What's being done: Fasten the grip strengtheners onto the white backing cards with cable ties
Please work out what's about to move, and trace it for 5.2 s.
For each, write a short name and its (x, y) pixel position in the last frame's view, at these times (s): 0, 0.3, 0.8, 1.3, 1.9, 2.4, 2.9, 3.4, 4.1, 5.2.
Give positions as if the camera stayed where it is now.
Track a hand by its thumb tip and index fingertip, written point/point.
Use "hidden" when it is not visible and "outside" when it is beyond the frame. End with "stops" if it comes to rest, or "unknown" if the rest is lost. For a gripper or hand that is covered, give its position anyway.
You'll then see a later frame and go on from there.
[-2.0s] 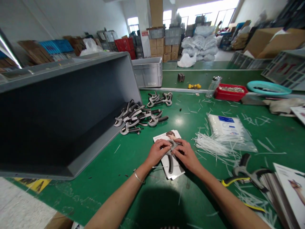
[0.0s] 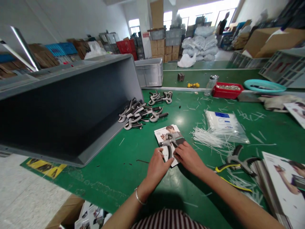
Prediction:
gray and black grip strengthener: (170, 142) (171, 141) (171, 141) (171, 141) (171, 141) (171, 141) (169, 142) (171, 143) (169, 143) (172, 149)
white printed backing card: (170, 144) (171, 143) (171, 143) (171, 143) (171, 143) (171, 143) (170, 148) (171, 148) (170, 148) (173, 156)
yellow-handled cutting pliers: (221, 173) (221, 173) (221, 173) (221, 173) (221, 173) (221, 173) (221, 173) (213, 148) (183, 148) (180, 156)
left hand: (172, 158)/(163, 150) (167, 156)/(167, 153) (169, 152)/(171, 151) (170, 152)/(171, 152) (173, 154)/(174, 156) (175, 159)/(174, 154) (162, 151)/(159, 149) (168, 149)/(166, 147) (167, 148)/(164, 146) (169, 149)/(171, 147)
right hand: (174, 154)/(174, 156) (177, 153)/(178, 156) (172, 152)/(173, 152) (176, 152)/(176, 153) (175, 154)/(175, 154) (176, 154)/(175, 155) (201, 172)/(197, 156) (212, 155)/(207, 150) (186, 154)/(180, 139) (185, 155)/(174, 145)

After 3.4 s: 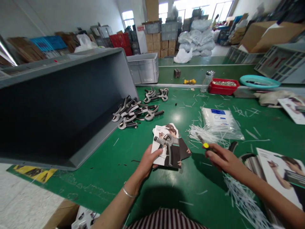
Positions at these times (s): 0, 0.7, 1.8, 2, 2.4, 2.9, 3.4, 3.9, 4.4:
gray and black grip strengthener: (166, 142) (165, 143) (167, 148) (169, 147) (161, 149) (96, 154) stops
white printed backing card: (166, 148) (165, 148) (168, 156) (169, 156) (158, 157) (100, 156) stops
yellow-handled cutting pliers: (208, 147) (178, 148) (175, 156) (176, 157) (180, 191) (187, 184) stops
white printed backing card: (182, 146) (182, 146) (182, 146) (182, 146) (182, 146) (182, 146) (169, 143) (163, 141) (153, 142)
white cable tie: hidden hidden hidden hidden hidden (195, 138) (196, 148) (166, 158) (183, 148)
left hand: (163, 149)/(161, 147) (162, 149)/(159, 146) (164, 150)/(166, 146) (165, 150)/(167, 147) (152, 149)/(153, 147) (91, 156)/(90, 153) (163, 136)/(154, 127) (164, 145)/(164, 146) (149, 141)/(149, 136)
right hand: (207, 154)/(202, 149) (181, 153)/(174, 138) (180, 154)/(169, 145) (181, 158)/(170, 147) (184, 194)/(172, 176) (195, 141)/(196, 142) (197, 133)/(196, 135) (169, 164)/(171, 166) (179, 149)/(179, 151)

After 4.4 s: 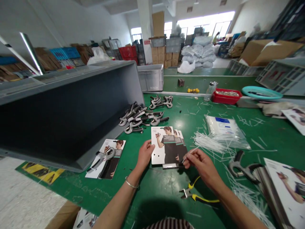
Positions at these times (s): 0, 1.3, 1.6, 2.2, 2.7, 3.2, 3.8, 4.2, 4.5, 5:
white printed backing card: (164, 146) (175, 146) (173, 147) (171, 147) (171, 147) (175, 146) (169, 147) (170, 148) (173, 148) (170, 141)
white cable tie: (191, 153) (176, 146) (173, 146) (170, 146) (168, 147) (167, 149) (165, 150) (165, 150) (166, 154) hidden
left hand: (156, 145)/(155, 141) (163, 149)/(161, 143) (157, 154)/(159, 151) (163, 154)/(163, 154) (162, 153)/(160, 153) (162, 151)/(155, 145) (160, 152)/(156, 147) (161, 152)/(156, 147) (162, 151)/(158, 145) (152, 151)/(151, 147)
right hand: (187, 154)/(187, 157) (169, 145)/(168, 146) (169, 145)/(167, 146) (169, 146)/(168, 146) (169, 149)/(166, 148) (163, 152)/(162, 152) (166, 150)/(166, 149) (165, 150)/(166, 152) (190, 151)/(188, 151) (207, 154)/(208, 156)

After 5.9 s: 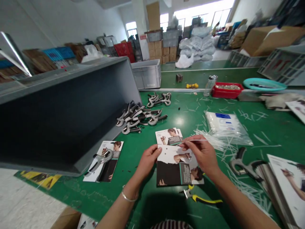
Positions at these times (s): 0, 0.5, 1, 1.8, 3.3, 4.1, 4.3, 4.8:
white printed backing card: (179, 165) (173, 160) (174, 164) (171, 166) (171, 170) (166, 148) stops
gray and black grip strengthener: (157, 119) (157, 119) (157, 119) (157, 119) (157, 119) (156, 120) (166, 114) (163, 141)
white cable tie: (193, 141) (174, 141) (177, 141) (167, 149) (165, 159) (170, 158) stops
left hand: (163, 149)/(165, 146) (163, 146)/(165, 142) (161, 155)/(163, 155) (162, 160)/(165, 159) (152, 152)/(156, 150) (164, 161)/(159, 155) (155, 157)/(152, 150) (158, 143)/(158, 139)
right hand: (188, 141)/(187, 141) (170, 147)/(168, 147) (169, 147)/(170, 147) (165, 150)/(161, 151) (162, 160)/(161, 158) (160, 119)/(158, 119) (170, 116)/(169, 115) (169, 138)/(167, 143)

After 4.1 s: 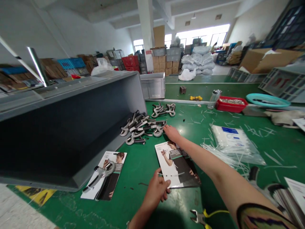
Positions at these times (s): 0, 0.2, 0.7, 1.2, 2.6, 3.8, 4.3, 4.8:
gray and black grip strengthener: (161, 130) (171, 126) (170, 155) (173, 162) (175, 163) (174, 162) stops
left hand: (171, 179)/(164, 170) (161, 173)/(157, 164) (164, 158)/(164, 153) (169, 153)/(171, 151) (173, 159)/(175, 159) (173, 156)/(174, 158) (182, 183)/(182, 179) (172, 178)/(171, 176)
right hand: (166, 131)/(163, 130) (176, 129)/(175, 127) (178, 154)/(175, 159) (179, 167)/(177, 166) (174, 161)/(176, 164) (176, 159)/(175, 160) (180, 157)/(177, 153) (178, 176)/(178, 179)

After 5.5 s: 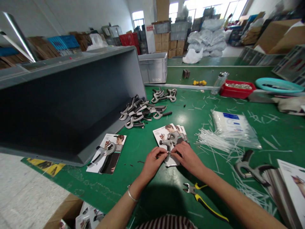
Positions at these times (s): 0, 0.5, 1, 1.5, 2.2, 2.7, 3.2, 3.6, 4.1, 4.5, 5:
yellow-handled cutting pliers: (198, 191) (198, 191) (198, 191) (198, 191) (198, 191) (209, 179) (184, 148) (183, 148) (183, 166) (179, 164) (171, 181)
white printed backing card: (169, 144) (169, 144) (169, 144) (169, 144) (163, 146) (170, 146) (170, 146) (170, 146) (156, 135) (155, 135) (152, 143)
gray and black grip strengthener: (170, 141) (170, 141) (170, 141) (170, 141) (162, 142) (169, 142) (169, 142) (169, 142) (157, 134) (158, 134) (154, 139)
left hand: (166, 154)/(168, 154) (167, 154)/(168, 154) (168, 155)/(169, 157) (168, 155)/(168, 160) (151, 148)/(151, 147) (168, 149)/(166, 144) (167, 148)/(166, 143) (167, 149)/(166, 144) (160, 143)/(155, 139) (162, 146)/(156, 141) (152, 147)/(148, 144)
right hand: (171, 153)/(172, 155) (172, 153)/(174, 156) (170, 154)/(173, 157) (171, 156)/(173, 159) (203, 199)/(196, 169) (210, 187)/(204, 184) (192, 152)/(184, 140) (188, 153)/(185, 147) (184, 173)/(183, 159) (178, 171)/(178, 156) (174, 189)/(169, 182)

